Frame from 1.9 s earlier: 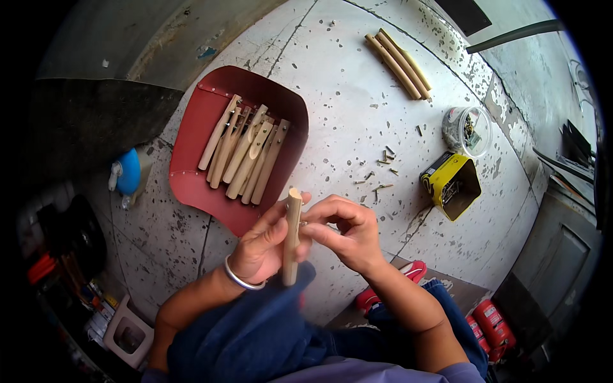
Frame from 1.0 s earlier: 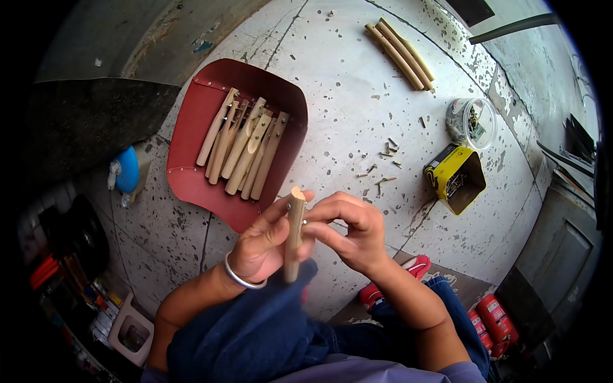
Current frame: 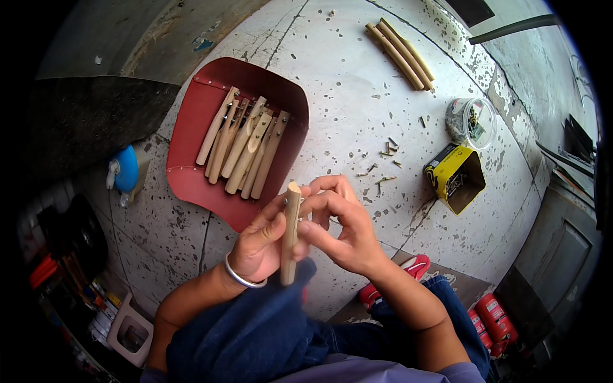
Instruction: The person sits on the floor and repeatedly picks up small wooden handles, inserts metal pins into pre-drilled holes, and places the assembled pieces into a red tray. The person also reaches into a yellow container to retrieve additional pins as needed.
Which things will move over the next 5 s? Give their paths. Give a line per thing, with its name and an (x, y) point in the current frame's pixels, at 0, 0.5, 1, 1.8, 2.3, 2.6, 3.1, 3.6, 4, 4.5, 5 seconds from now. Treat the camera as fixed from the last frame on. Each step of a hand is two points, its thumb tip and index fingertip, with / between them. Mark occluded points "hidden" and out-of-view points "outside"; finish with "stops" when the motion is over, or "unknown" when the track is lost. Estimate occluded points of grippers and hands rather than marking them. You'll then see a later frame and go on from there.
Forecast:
pale wooden handle: (290, 234) (290, 234) (286, 230) (286, 228) (289, 228) (288, 229) (292, 230) (292, 238) (290, 236) (256, 150) (256, 150)
brown wooden handle: (396, 56) (396, 56) (396, 56) (396, 56) (396, 56) (396, 56) (396, 56) (396, 56) (396, 56) (396, 56) (379, 62)
left hand: (277, 213)/(301, 187) (276, 214)/(304, 185) (270, 205)/(300, 183) (270, 201)/(298, 179) (278, 204)/(303, 182) (279, 205)/(300, 183) (286, 210)/(305, 186) (281, 202)/(307, 213) (279, 203)/(303, 215) (233, 142)/(230, 127) (268, 167)/(272, 151)
right hand: (305, 221)/(302, 215) (323, 209)/(300, 215) (323, 208)/(302, 213) (319, 207)/(301, 220) (300, 220)/(300, 212) (303, 220)/(303, 211) (304, 218)/(306, 215) (307, 215)/(309, 207) (304, 211)/(303, 213) (399, 92)/(408, 86) (391, 97)/(402, 95)

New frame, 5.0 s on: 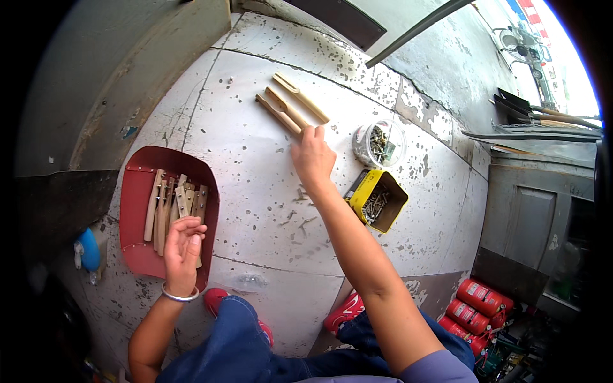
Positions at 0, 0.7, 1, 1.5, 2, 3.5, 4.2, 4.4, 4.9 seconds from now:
brown wooden handle: (279, 116) (204, 270) (230, 269) (273, 281) (282, 304) (290, 357) (296, 354) (297, 353) (280, 359)
left hand: (197, 237)/(197, 223) (198, 250)/(208, 228) (239, 252)/(242, 238) (282, 265)/(279, 254) (289, 288)/(278, 275) (309, 359)/(283, 344) (315, 355)/(295, 351) (317, 353)/(295, 346) (299, 355)/(268, 341)
right hand: (297, 145)/(307, 140) (249, 290)/(253, 278) (333, 269)/(335, 261) (404, 232)/(408, 220) (400, 210)/(408, 199) (384, 200)/(384, 196) (398, 197)/(396, 194) (399, 204)/(395, 199) (394, 206)/(393, 199)

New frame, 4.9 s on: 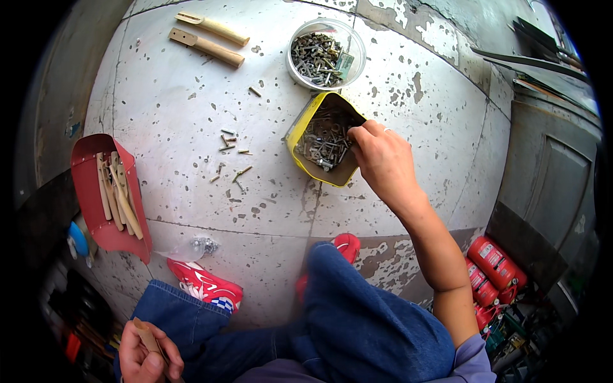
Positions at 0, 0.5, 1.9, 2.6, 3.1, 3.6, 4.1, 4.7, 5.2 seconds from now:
brown wooden handle: (153, 349) (155, 348) (159, 348) (161, 352) (161, 353) (164, 354) (165, 351) (177, 356) (179, 359)
yellow square tin: (327, 138) (332, 138) (329, 138) (331, 134) (344, 139) (400, 132) stops
clear plastic tub of screws: (326, 56) (326, 56) (326, 56) (326, 56) (326, 56) (331, 54) (314, 157) (313, 163) (316, 169)
left hand: (154, 353)/(151, 328) (160, 353)/(164, 331) (163, 353)/(165, 328) (162, 351)/(166, 325) (163, 354)/(162, 326) (167, 352)/(168, 326) (167, 347)/(170, 322) (178, 354)/(175, 328) (181, 359)/(177, 333)
right hand: (360, 147)/(357, 136) (372, 130)/(373, 116) (333, 158)/(331, 158) (322, 162)/(334, 163) (352, 187)/(351, 184) (336, 101)/(338, 91) (321, 195)/(319, 186) (328, 167)/(330, 167) (324, 172)/(320, 167)

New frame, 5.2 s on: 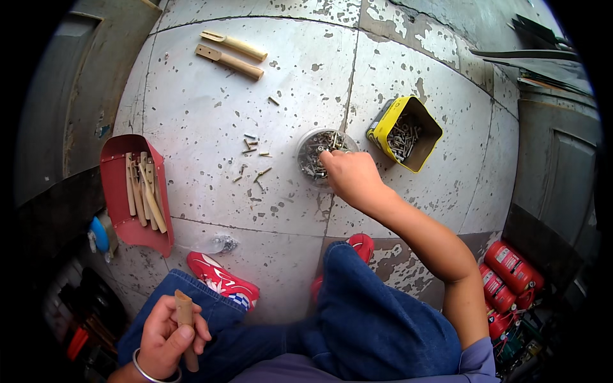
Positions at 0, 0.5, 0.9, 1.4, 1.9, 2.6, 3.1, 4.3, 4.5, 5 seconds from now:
brown wooden handle: (187, 330) (183, 330) (180, 332) (183, 333) (181, 333) (181, 327) (179, 328) (171, 325) (169, 255) (200, 227)
left hand: (189, 328)/(190, 308) (185, 329)/(187, 308) (181, 331)/(183, 310) (184, 332)/(185, 312) (181, 332)/(184, 311) (182, 327)/(184, 306) (178, 329)/(182, 308) (163, 321)/(180, 306) (164, 241)/(187, 219) (200, 212)/(218, 186)
right hand: (337, 172)/(333, 168) (325, 156)/(324, 154) (338, 185)/(337, 180) (334, 192)/(328, 184) (326, 185)/(323, 169) (326, 155)/(327, 152) (336, 170)/(335, 165) (331, 161)/(335, 160) (330, 192)/(324, 184) (210, 204)/(203, 196)

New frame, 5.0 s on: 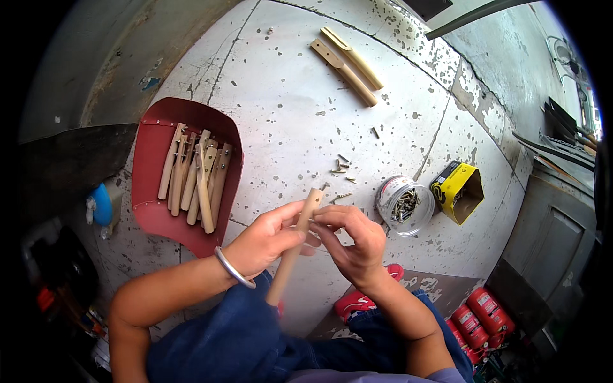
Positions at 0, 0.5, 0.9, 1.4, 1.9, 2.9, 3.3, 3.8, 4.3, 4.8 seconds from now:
brown wooden handle: (294, 246) (275, 241) (266, 238) (268, 226) (262, 229) (249, 247) (247, 249) (240, 254) (241, 256) (244, 258)
small metal screw: (312, 219) (295, 227) (283, 232) hidden hidden (260, 227) (256, 227) (248, 233) (251, 238) (255, 240)
small metal screw: hidden hidden hidden (289, 210) (292, 211) (264, 207) (258, 205) (250, 212) (254, 217) (260, 220)
left hand: (306, 232)/(318, 204) (289, 225)/(298, 208) (277, 212)/(288, 210) (281, 224)/(283, 194) (280, 227)/(284, 198) (242, 196)/(255, 233) (229, 196)/(263, 229) (222, 202)/(254, 232) (226, 207)/(256, 235) (232, 209)/(264, 236)
right hand: (318, 225)/(322, 217) (316, 219)/(317, 209) (345, 179)/(347, 173) (299, 220)/(301, 213) (297, 220)/(301, 212) (307, 183)/(307, 176) (267, 209)/(259, 203) (257, 218)/(256, 211) (264, 221)/(265, 215) (267, 221)/(266, 219)

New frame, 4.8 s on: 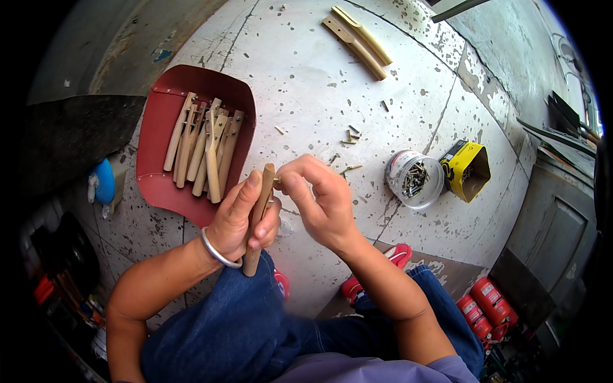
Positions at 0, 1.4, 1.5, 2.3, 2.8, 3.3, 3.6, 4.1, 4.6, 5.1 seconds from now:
left hand: (249, 165)/(280, 197) (260, 164)/(289, 188) (262, 165)/(291, 188) (244, 168)/(274, 193) (249, 164)/(270, 199) (255, 168)/(275, 195) (249, 162)/(273, 197) (254, 164)/(277, 194) (254, 159)/(278, 193) (257, 159)/(277, 185)

